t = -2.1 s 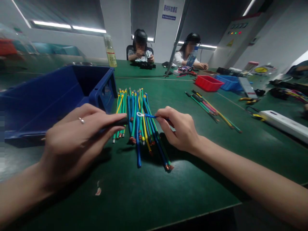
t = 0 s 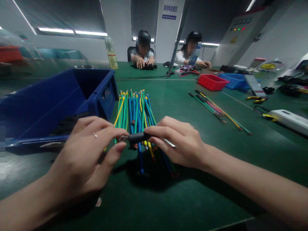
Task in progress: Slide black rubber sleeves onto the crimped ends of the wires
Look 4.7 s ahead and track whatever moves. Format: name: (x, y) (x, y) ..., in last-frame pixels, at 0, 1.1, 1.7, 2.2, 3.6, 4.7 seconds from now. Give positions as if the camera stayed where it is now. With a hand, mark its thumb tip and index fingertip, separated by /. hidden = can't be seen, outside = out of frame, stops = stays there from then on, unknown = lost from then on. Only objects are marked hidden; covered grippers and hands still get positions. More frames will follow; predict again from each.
blue wire with ring terminal: (150, 135) (155, 129) (157, 126) (154, 128) (158, 124) (160, 124)
black rubber sleeve: (138, 137) (140, 133) (140, 130) (139, 131) (141, 129) (142, 131)
left hand: (121, 145)/(127, 138) (117, 141)/(124, 143) (117, 140)/(125, 123) (117, 137)/(127, 128) (119, 138)/(124, 136) (118, 139)/(125, 136)
right hand: (153, 141)/(145, 134) (158, 130)/(157, 130) (162, 126)/(147, 119) (165, 126)/(146, 124) (162, 126)/(149, 119) (157, 132)/(147, 120)

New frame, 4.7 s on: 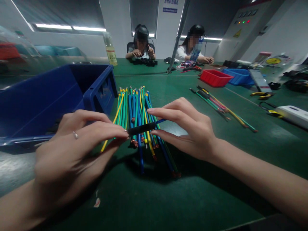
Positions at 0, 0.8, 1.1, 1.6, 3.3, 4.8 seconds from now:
blue wire with ring terminal: (161, 121) (154, 137) (154, 131) (158, 121) (175, 110) (179, 107)
black rubber sleeve: (142, 129) (146, 135) (144, 131) (145, 125) (165, 108) (173, 106)
left hand: (116, 137)/(124, 134) (114, 132)/(117, 131) (115, 132)/(115, 131) (116, 130)/(123, 124) (84, 119)/(85, 120) (87, 120)/(87, 125)
right hand: (157, 130)/(147, 116) (154, 144)/(154, 138) (156, 132)/(157, 134) (165, 122)/(156, 123) (178, 112)/(179, 111) (175, 110)/(170, 106)

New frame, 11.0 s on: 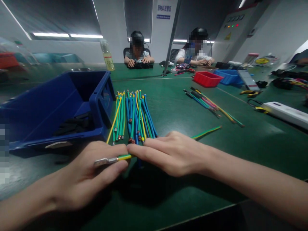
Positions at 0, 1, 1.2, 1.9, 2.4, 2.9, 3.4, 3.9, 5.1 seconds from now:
yellow-green wire with fork terminal: (173, 146) (185, 131) (184, 129) (183, 130) (183, 133) (184, 136) (182, 135) (183, 136) (178, 129)
black rubber sleeve: hidden (98, 130) (108, 132) (115, 137) (114, 141) (128, 143) (132, 139) (137, 145) (133, 139)
right hand: (148, 157)/(130, 150) (165, 129)/(147, 123) (165, 128)/(148, 123) (162, 133)/(146, 127) (159, 139)/(144, 133) (153, 144)/(146, 145) (152, 144)/(146, 139) (148, 150)/(144, 141) (152, 136)/(154, 134)

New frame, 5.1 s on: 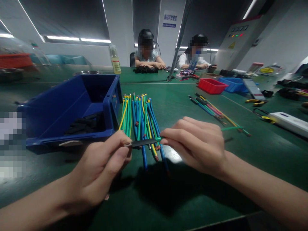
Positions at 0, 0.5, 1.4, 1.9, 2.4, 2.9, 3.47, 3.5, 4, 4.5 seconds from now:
yellow-green wire with fork terminal: (188, 135) (187, 135) (188, 133) (186, 131) (188, 130) (187, 130) (192, 130) (192, 130) (192, 129) (186, 136)
black rubber sleeve: (144, 142) (143, 140) (145, 139) (144, 136) (144, 136) (145, 137) (147, 138) (147, 137) (149, 138) (149, 145)
left hand: (127, 148)/(128, 162) (127, 144)/(132, 137) (128, 146)/(137, 138) (131, 143)/(141, 134) (131, 143)/(137, 127) (131, 145)/(138, 135) (133, 146)/(140, 137) (134, 146)/(139, 136) (134, 147)/(135, 147) (131, 154)/(138, 152)
right hand: (162, 140)/(163, 138) (163, 143)/(163, 138) (168, 136)/(153, 132) (168, 137)/(156, 136) (166, 135)/(154, 130) (167, 134)/(153, 131) (160, 141)/(155, 132) (160, 141)/(155, 132) (162, 141)/(157, 128) (162, 145)/(161, 145)

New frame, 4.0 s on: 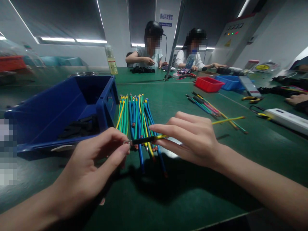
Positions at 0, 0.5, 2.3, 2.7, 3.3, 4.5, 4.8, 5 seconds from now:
yellow-green wire with fork terminal: (188, 130) (181, 137) (216, 110) (217, 110) (200, 107) (202, 120) (204, 119) (207, 119)
black rubber sleeve: (144, 140) (144, 147) hidden hidden hidden hidden hidden hidden
left hand: (129, 150)/(130, 150) (125, 157)/(133, 155) (93, 110)/(95, 112) (94, 110)/(95, 113) (94, 119)/(96, 125) unknown
right hand: (157, 142)/(152, 129) (157, 147)/(157, 146) (204, 104)/(204, 95) (203, 107)/(198, 98) (193, 103)/(186, 101) (196, 108)/(195, 107) (195, 110)/(193, 109) (199, 109)/(195, 108)

